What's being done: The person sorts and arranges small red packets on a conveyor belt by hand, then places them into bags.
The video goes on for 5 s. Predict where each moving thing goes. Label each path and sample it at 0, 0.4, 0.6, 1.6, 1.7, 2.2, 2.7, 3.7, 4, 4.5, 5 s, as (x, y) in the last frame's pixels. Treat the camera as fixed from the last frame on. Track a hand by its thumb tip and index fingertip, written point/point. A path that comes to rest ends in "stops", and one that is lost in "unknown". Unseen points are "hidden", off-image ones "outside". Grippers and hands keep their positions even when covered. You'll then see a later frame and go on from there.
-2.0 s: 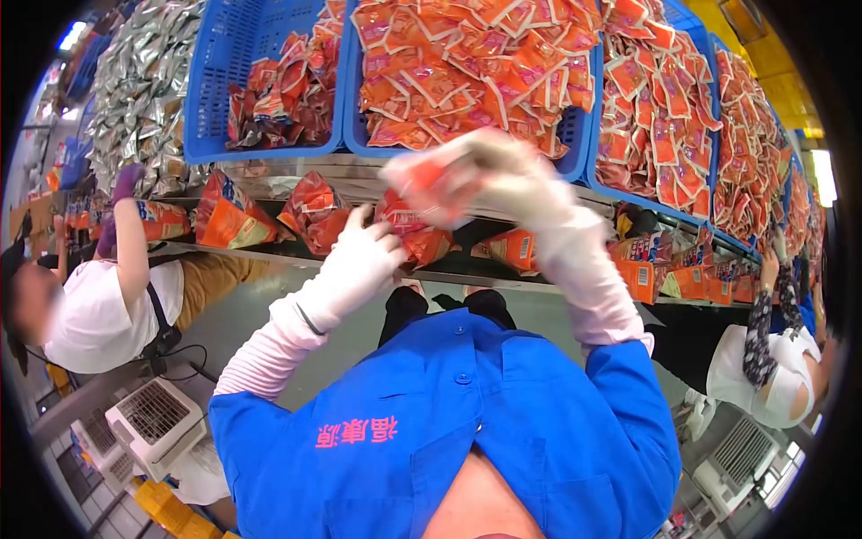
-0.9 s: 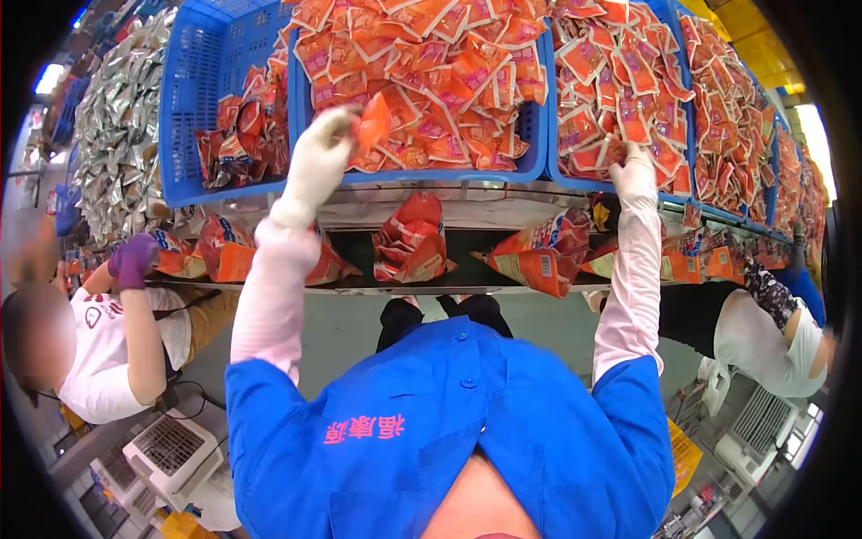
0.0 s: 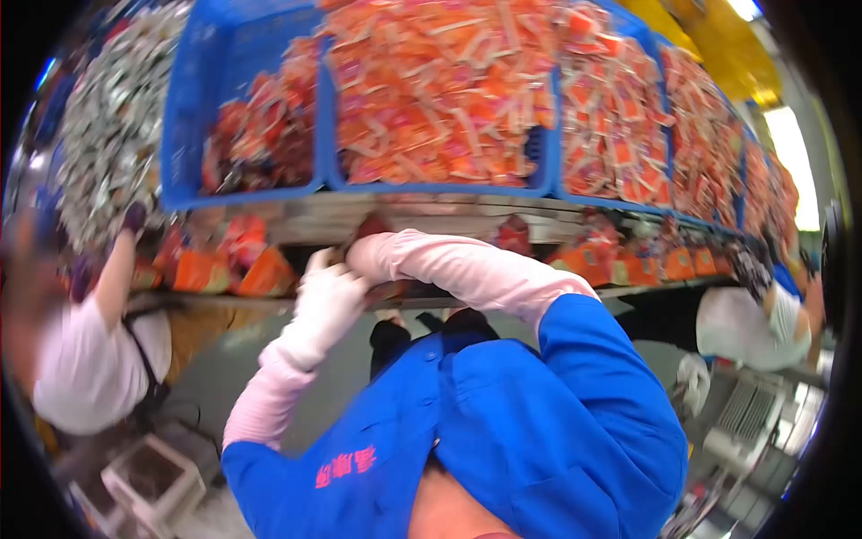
open orange snack bag: (377, 256) (229, 247) (229, 247) (229, 247) (229, 247) (229, 247) (229, 247) (229, 247) (229, 247) hidden hidden
open orange snack bag: (512, 236) (512, 236) (512, 236) (361, 260) (344, 263) (343, 262) (343, 262) (267, 269) (237, 269) (138, 269) (138, 269)
left hand: (361, 289)/(360, 285) (370, 170)/(363, 163) (393, 209)/(399, 196) (339, 273)/(338, 259) (331, 275)/(332, 263) (298, 250)/(294, 226) (401, 140)/(401, 136) (275, 291)/(267, 271) (220, 283)/(220, 278) (421, 139)/(418, 117) (286, 237)/(279, 223)
right hand: (352, 278)/(350, 272) (555, 158)/(566, 155) (586, 150)/(587, 145) (356, 246)/(344, 247) (348, 253)/(336, 260) (574, 168)/(583, 157) (588, 151)/(589, 141) (325, 284)/(308, 273) (514, 116)/(501, 102) (569, 160)/(576, 146) (506, 117)/(503, 99)

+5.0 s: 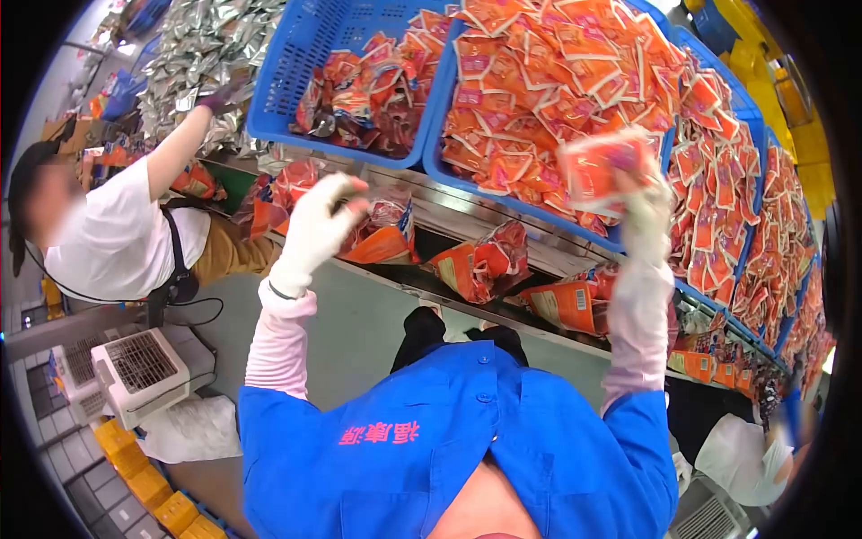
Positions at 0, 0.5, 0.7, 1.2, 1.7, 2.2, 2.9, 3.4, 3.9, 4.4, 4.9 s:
open orange snack bag: (381, 232) (327, 229) (329, 214) (297, 220) (270, 201) (243, 192) (243, 192) hidden hidden hidden hidden
open orange snack bag: (482, 263) (482, 263) (482, 263) (482, 263) (482, 263) (353, 205) (321, 229) (341, 212) (257, 191) hidden hidden
open orange snack bag: (572, 300) (572, 300) (572, 300) (572, 300) (572, 300) (572, 300) (572, 300) (572, 300) (359, 225) outside outside
open orange snack bag: hidden hidden hidden hidden hidden (455, 275) hidden hidden (479, 262) outside hidden
left hand: (366, 206)/(363, 190) (340, 251)/(342, 246) (327, 247)/(330, 240) (279, 228)/(277, 218) (271, 241)/(267, 219) (287, 236)/(291, 225) (270, 239)/(270, 234) (337, 237)/(335, 200) (404, 255)/(410, 223) outside (399, 53)/(395, 32)
right hand: (616, 170)/(618, 150) (363, 234)/(363, 229) (450, 166)/(449, 151) (284, 186)/(280, 190) (301, 184)/(293, 157) (427, 118)/(427, 111) (286, 225)/(293, 220) (355, 204)/(351, 187) (421, 264)/(426, 237) outside (582, 80)/(570, 59)

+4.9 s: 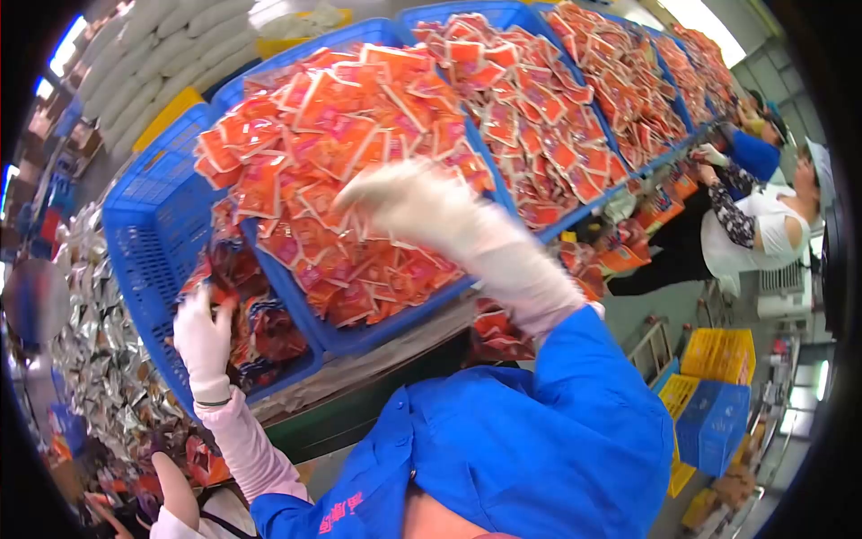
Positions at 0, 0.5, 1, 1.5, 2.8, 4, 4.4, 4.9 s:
open orange snack bag: (498, 330) (498, 330) (498, 330) (418, 423) (268, 501) stops
open orange snack bag: hidden (535, 309) (535, 309) (535, 309) (535, 309) (347, 460) (267, 506) (267, 506)
open orange snack bag: hidden hidden hidden hidden (406, 413) (406, 413) (406, 413) (345, 437)
left hand: (232, 303)/(214, 287) (422, 258)/(412, 242) (398, 370)/(395, 346) (431, 438)/(393, 407) (415, 309)/(403, 291) (352, 462)/(349, 457) (375, 290)/(366, 281) (336, 445)/(329, 438)
right hand: (367, 211)/(342, 204) (507, 184)/(499, 176) (515, 186)/(514, 177) (393, 414)/(384, 414) (522, 199)/(508, 179) (349, 441)/(341, 437) (522, 205)/(518, 195) (526, 179)/(524, 168)

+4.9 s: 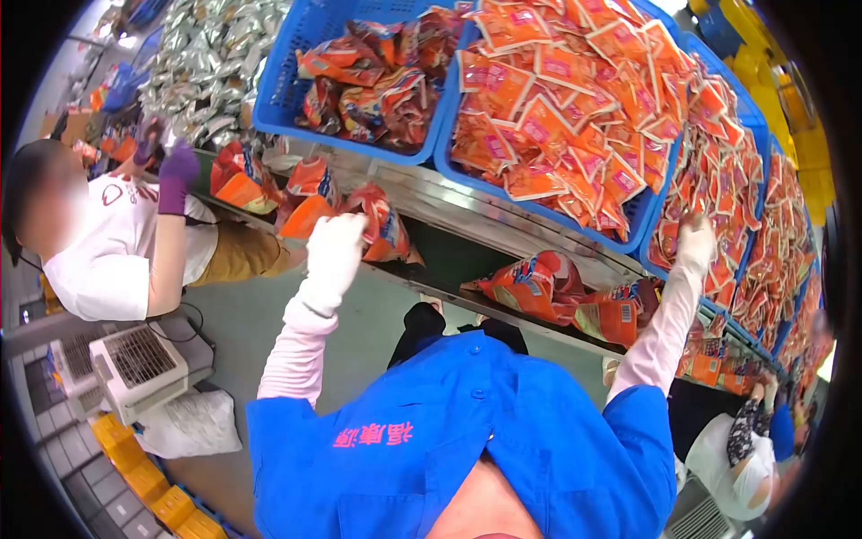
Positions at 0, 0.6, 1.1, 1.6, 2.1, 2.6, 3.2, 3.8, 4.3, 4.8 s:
open orange snack bag: (380, 226) (323, 221) (260, 175) (260, 175) (260, 175) (260, 175) (260, 175) hidden hidden hidden
open orange snack bag: (535, 287) (535, 287) (535, 287) (414, 239) (391, 226) (316, 184) (316, 184) (316, 184) (316, 184) hidden
open orange snack bag: (617, 313) (617, 313) (617, 313) (617, 313) (617, 313) (617, 313) (406, 239) (396, 225) (344, 195) (344, 195)
open orange snack bag: hidden hidden hidden (596, 303) (596, 303) (596, 303) (596, 303) (596, 303) (596, 303) (389, 224)
left hand: (356, 232)/(359, 220) (339, 263)/(338, 261) (513, 149)/(520, 140) (413, 275)/(412, 254) (386, 278)/(387, 275) (494, 167)/(494, 154) (402, 248)/(392, 231) (372, 268)/(377, 263) (492, 154)/(493, 135) (367, 217)/(364, 204)
right hand: (676, 219)/(681, 211) (349, 240)/(344, 237) (642, 240)/(649, 231) (651, 242)/(654, 238) (377, 247)/(381, 248) (659, 234)/(673, 220) (458, 205)/(449, 189) (371, 248)/(375, 243) (657, 236)/(674, 223) (568, 189)/(565, 168)

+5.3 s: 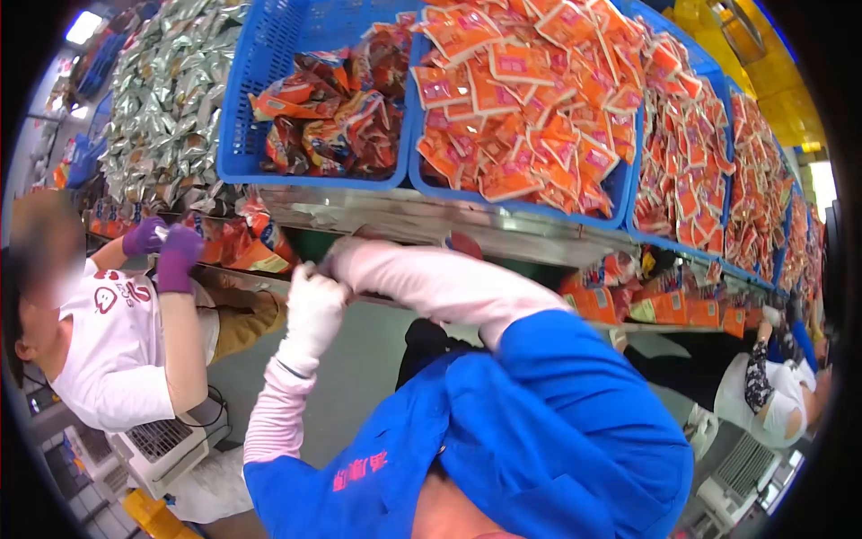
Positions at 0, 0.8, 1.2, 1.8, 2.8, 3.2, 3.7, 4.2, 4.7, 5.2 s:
open orange snack bag: (327, 269) (279, 240) (279, 240) (279, 240) hidden hidden hidden hidden hidden hidden
open orange snack bag: (462, 245) (462, 245) (311, 274) (375, 253) (260, 247) (260, 247) (260, 247) hidden hidden hidden
open orange snack bag: hidden (518, 247) (518, 247) (518, 247) (371, 246) (351, 242) (284, 242) stops
open orange snack bag: hidden hidden hidden (484, 260) (484, 260) (484, 260) (484, 260) (404, 272) (361, 265) (346, 255)
left hand: (343, 293)/(340, 292) (351, 252)/(363, 233) (332, 298)/(327, 291) (360, 261)/(355, 249) (359, 299)/(358, 296) (380, 260)/(373, 250) (485, 175)/(480, 165) (398, 301)/(388, 271) (347, 292)/(347, 291) (525, 170)/(522, 155)
right hand: (343, 283)/(342, 276) (612, 171)/(597, 162) (350, 273)/(347, 268) (635, 200)/(641, 186) (373, 279)/(374, 273) (512, 187)/(498, 165) (632, 211)/(634, 207) (458, 214)/(437, 197) (391, 281)/(385, 278) (626, 211)/(631, 203)

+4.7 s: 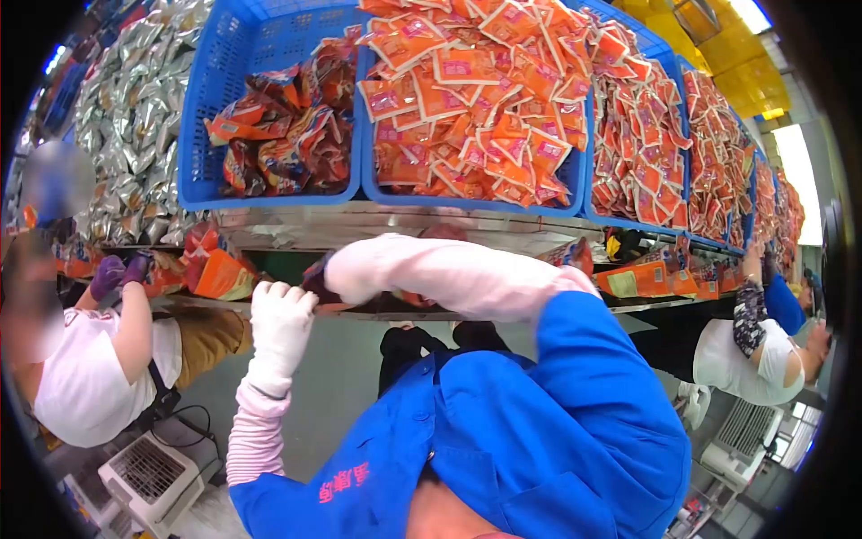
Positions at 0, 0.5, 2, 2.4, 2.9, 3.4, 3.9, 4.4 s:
open orange snack bag: (323, 280) (308, 271) (308, 271) hidden hidden hidden hidden hidden
open orange snack bag: hidden (420, 265) (420, 265) (420, 265) (318, 275) (315, 277) (252, 284) (252, 284)
open orange snack bag: hidden hidden (549, 261) (549, 261) (549, 261) (549, 261) (549, 261) (377, 271)
left hand: (313, 308)/(312, 307) (477, 169)/(473, 155) (443, 194)/(437, 178) (350, 240)/(369, 218) (320, 309)/(317, 305) (333, 316)/(322, 313) (478, 156)/(478, 146) (356, 284)/(348, 273)
right hand: (356, 293)/(349, 291) (585, 199)/(590, 190) (602, 193)/(605, 181) (582, 197)/(584, 194) (370, 213)/(354, 204) (358, 289)/(341, 286) (586, 201)/(590, 196) (590, 156)/(581, 145)

